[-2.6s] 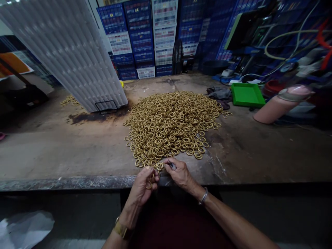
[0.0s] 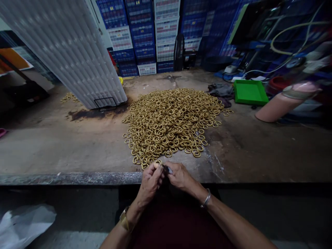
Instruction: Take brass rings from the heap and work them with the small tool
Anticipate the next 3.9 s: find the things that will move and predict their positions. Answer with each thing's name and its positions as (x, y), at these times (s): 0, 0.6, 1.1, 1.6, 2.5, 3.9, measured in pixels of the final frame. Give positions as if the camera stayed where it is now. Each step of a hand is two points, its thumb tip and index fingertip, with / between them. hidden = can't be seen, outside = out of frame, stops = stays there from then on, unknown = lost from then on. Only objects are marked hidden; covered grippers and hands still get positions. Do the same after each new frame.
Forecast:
small hand tool: (168, 170) (169, 154) (171, 158) (171, 158) (166, 168) (173, 149)
handful of brass rings: (158, 178) (152, 179) (155, 175) (157, 174) (155, 175) (152, 178)
left hand: (162, 166)/(161, 174) (153, 165)/(156, 168) (158, 162)/(159, 166) (162, 164)/(163, 167) (158, 163)/(159, 168) (156, 165)/(158, 170)
right hand: (169, 172)/(165, 175) (170, 156)/(168, 152) (166, 158)/(165, 159) (163, 158)/(164, 163) (167, 171)/(164, 172) (172, 151)/(170, 150)

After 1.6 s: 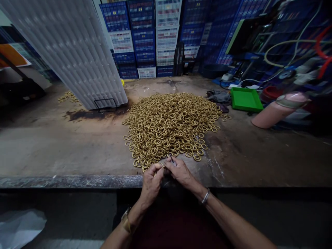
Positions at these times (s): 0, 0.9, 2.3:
small hand tool: (173, 161) (167, 171) (174, 153)
right hand: (165, 162)/(166, 166) (169, 175)/(165, 175) (173, 155)/(171, 153)

